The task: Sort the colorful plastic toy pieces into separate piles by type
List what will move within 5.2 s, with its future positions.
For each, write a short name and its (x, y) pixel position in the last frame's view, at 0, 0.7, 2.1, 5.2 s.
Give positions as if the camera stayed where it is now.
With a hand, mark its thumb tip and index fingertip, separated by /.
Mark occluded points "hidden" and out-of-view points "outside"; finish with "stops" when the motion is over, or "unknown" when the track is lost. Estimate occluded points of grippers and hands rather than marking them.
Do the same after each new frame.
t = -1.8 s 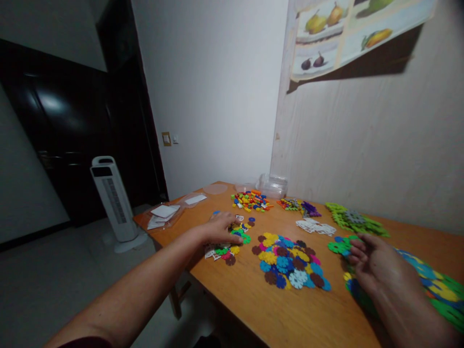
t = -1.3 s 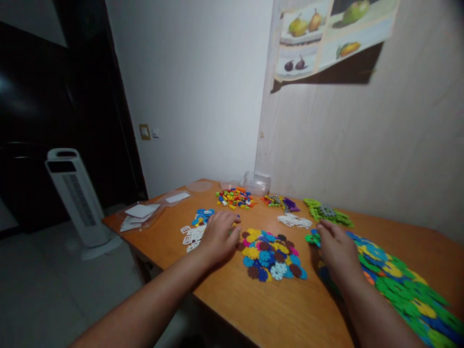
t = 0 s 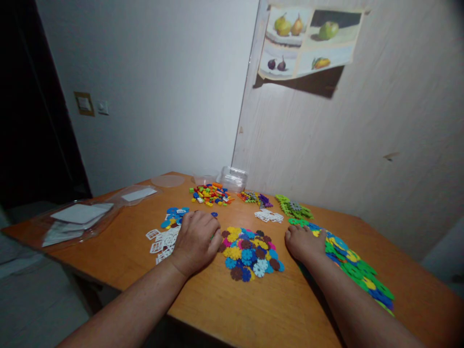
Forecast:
pile of small multicolored flower discs: (249, 253) (249, 253) (251, 258) (254, 270)
left hand: (218, 231)/(217, 234) (214, 228)/(215, 232) (248, 239)/(245, 239) outside/(298, 323)
right hand: (290, 230)/(290, 234) (291, 227)/(290, 229) (253, 239)/(247, 235) (271, 230)/(268, 239)

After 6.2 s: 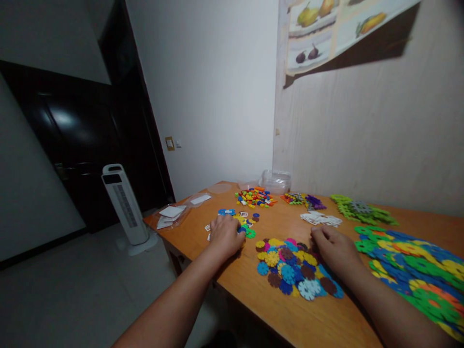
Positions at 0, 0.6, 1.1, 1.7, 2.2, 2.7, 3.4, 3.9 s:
green flower disc: (250, 233) (250, 233) (250, 233) (250, 233) (250, 233) (266, 223) hidden hidden
left hand: (242, 232)/(240, 231) (243, 233)/(244, 229) (243, 226)/(243, 225) (254, 227)/(252, 233) (246, 235)/(248, 230) (263, 221)/(262, 225) (257, 213)/(258, 216) (242, 231)/(248, 226)
right hand: (314, 230)/(315, 243) (313, 229)/(314, 243) (312, 229)/(313, 242) (312, 228)/(314, 243) (312, 229)/(314, 242) (306, 226)/(303, 232) (388, 234)/(387, 226) (354, 220)/(344, 222)

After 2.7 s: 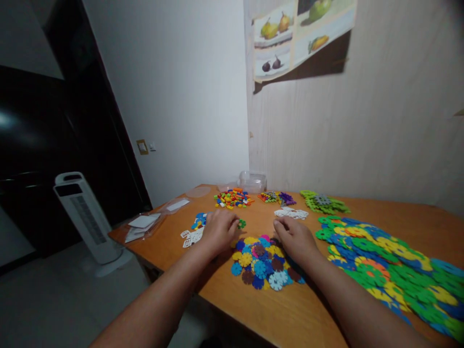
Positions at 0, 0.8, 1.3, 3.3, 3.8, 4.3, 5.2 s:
green flower disc: hidden (228, 234) (228, 234) (231, 226) (281, 218) hidden hidden
green flower disc: hidden hidden hidden (225, 235) (225, 235) (225, 235) (239, 235)
left hand: (238, 222)/(238, 226) (233, 215)/(234, 217) (220, 234)/(226, 228) (229, 224)/(229, 227) (263, 223)/(265, 222) (227, 230)/(231, 227) (232, 237)/(237, 232)
right hand: (276, 222)/(275, 229) (342, 222)/(341, 216) (316, 213)/(308, 215) (283, 222)/(285, 225) (283, 219)/(289, 225) (335, 211)/(329, 211) (301, 213)/(296, 217)

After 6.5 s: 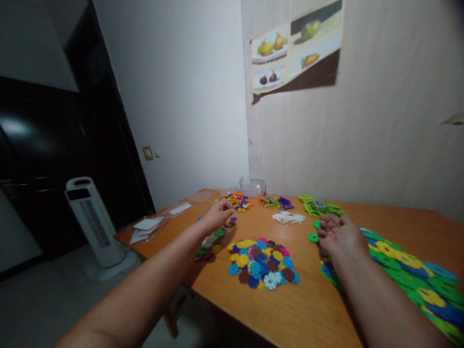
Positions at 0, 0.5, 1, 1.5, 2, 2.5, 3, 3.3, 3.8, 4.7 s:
left hand: (234, 212)/(232, 213) (224, 235)/(223, 232) (228, 220)/(230, 220) (267, 228)/(265, 223) (199, 219)/(200, 221) (213, 255)/(204, 228) (219, 256)/(212, 227) (220, 245)/(215, 227) (198, 215)/(200, 215) (203, 205)/(209, 209)
right hand: (335, 217)/(331, 216) (316, 215)/(310, 217) (304, 212)/(299, 216) (268, 228)/(270, 234) (347, 218)/(347, 221) (288, 223)/(286, 222) (258, 261)/(258, 245) (260, 260)/(261, 246) (264, 256)/(263, 242) (241, 228)/(244, 229)

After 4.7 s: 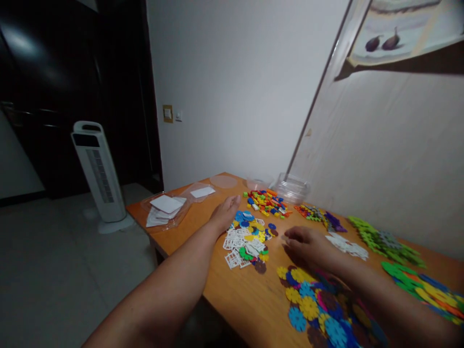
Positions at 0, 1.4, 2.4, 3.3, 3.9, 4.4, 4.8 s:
dark blue round disc: (272, 227) (272, 227) (272, 227) (272, 227) (273, 227) (290, 246) hidden
left hand: (239, 198)/(239, 201) (241, 200)/(239, 205) (241, 200)/(239, 205) (241, 200)/(238, 205) (239, 198)/(239, 204) (247, 203)/(247, 203) (246, 200)/(250, 201)
right hand: (286, 241)/(284, 242) (295, 243)/(304, 261) (288, 243)/(298, 252) (281, 231)/(287, 236) (275, 232)/(276, 227) (288, 243)/(293, 244) (296, 246)/(303, 248)

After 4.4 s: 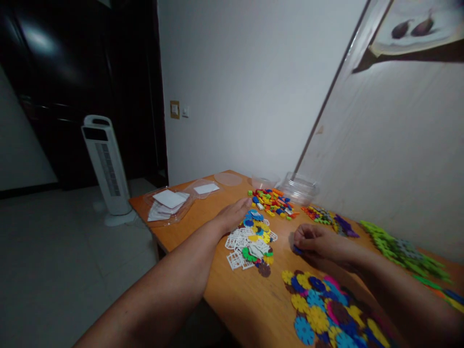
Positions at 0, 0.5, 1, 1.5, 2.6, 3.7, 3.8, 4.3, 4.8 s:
white square lattice piece: hidden hidden hidden hidden (275, 225) (288, 235) (284, 234) (319, 232) hidden
left hand: (252, 201)/(251, 201) (251, 198)/(255, 200) (263, 198)/(264, 204) (272, 205)/(272, 215) (278, 206)/(283, 211) (274, 207)/(278, 212) (276, 208)/(279, 212) (277, 209)/(281, 217) (276, 206)/(278, 211)
right hand: (295, 245)/(300, 247) (304, 249)/(311, 252) (288, 236)/(281, 229) unknown

